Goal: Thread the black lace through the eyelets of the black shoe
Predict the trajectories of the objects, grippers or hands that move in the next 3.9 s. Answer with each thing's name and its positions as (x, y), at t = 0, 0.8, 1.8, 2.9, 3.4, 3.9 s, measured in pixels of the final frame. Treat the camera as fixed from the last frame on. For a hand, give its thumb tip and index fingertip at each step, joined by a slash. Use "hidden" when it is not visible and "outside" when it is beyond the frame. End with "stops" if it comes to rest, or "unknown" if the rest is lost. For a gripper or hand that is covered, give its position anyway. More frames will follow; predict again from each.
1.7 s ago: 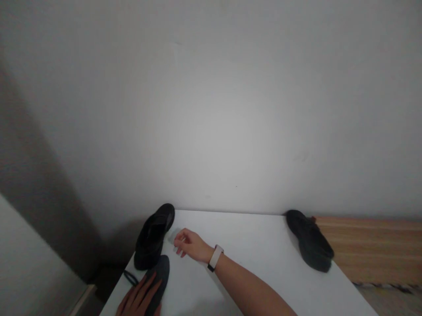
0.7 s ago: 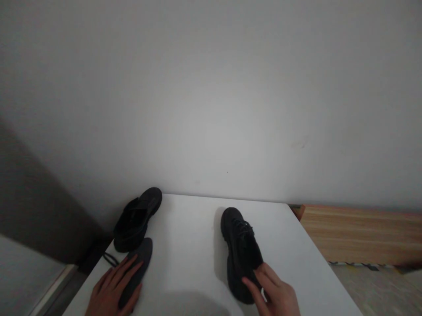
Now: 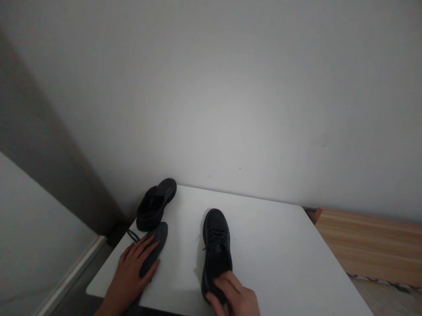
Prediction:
black leather shoe: (233, 249) (217, 253) stops
left hand: (154, 259)/(159, 243) (171, 284)/(181, 270) (209, 243)/(212, 245) unknown

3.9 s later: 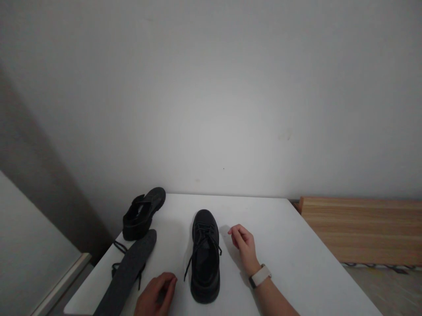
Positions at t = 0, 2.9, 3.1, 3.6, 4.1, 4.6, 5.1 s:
left hand: (177, 283)/(176, 281) (182, 245)/(184, 247) (195, 233)/(198, 230) (194, 226)/(195, 231) (177, 222)/(178, 223) (184, 226)/(188, 234) (196, 228)/(198, 230)
right hand: (233, 227)/(229, 235) (218, 236)/(214, 233) (214, 232)/(210, 232) (218, 225)/(215, 232) (238, 219)/(235, 223) (242, 218)/(234, 231) (213, 224)/(212, 231)

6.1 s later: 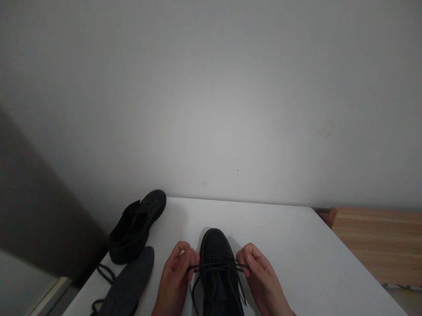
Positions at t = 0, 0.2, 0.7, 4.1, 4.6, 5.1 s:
black shoelace: (218, 264) (219, 261) (219, 257) hidden (163, 275) (157, 285)
left hand: (191, 249)/(190, 261) (173, 249)/(174, 249) (146, 253)/(146, 248) unknown
right hand: (248, 253)/(246, 267) (267, 248)/(260, 244) (293, 247)/(298, 241) unknown

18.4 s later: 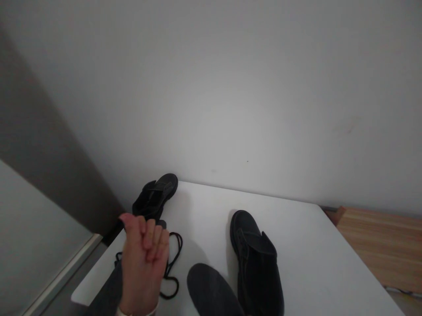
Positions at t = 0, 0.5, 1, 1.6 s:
black leather shoe: (257, 266) (257, 276) (262, 276) (257, 267)
dark gray insole: hidden hidden (308, 291) (265, 271)
left hand: (134, 215)/(149, 239) (263, 266)/(268, 245) (252, 226)/(253, 217) (244, 226)/(254, 229)

